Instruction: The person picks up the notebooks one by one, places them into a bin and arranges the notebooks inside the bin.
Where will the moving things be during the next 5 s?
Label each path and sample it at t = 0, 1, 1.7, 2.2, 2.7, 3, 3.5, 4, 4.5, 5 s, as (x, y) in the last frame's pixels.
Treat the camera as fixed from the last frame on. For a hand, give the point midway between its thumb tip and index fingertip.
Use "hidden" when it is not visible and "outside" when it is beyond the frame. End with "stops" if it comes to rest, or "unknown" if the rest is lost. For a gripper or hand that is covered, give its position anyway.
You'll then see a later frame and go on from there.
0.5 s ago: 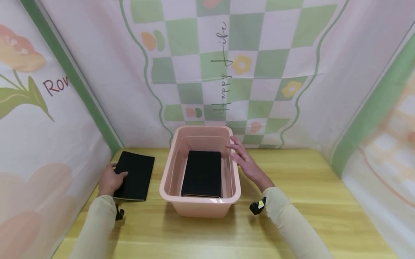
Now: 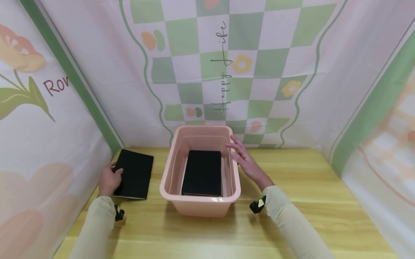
black notebook: (133, 174) (132, 160) (132, 152) (134, 146) (139, 143) (144, 142) (154, 140) (163, 141) (171, 141) (179, 136)
left hand: (127, 165) (125, 152) (122, 143) (124, 139) (128, 135) (133, 134) (142, 133) (151, 132) (160, 131) (167, 127)

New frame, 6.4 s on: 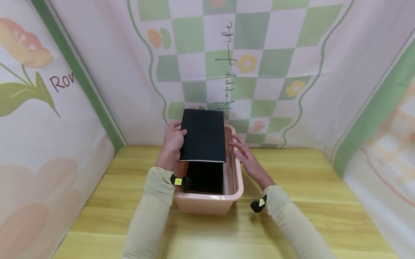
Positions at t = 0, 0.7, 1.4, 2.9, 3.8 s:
black notebook: (203, 135) (208, 142) (209, 147) (208, 154) (207, 162)
left hand: (193, 125) (199, 130) (204, 134) (204, 135) (203, 141)

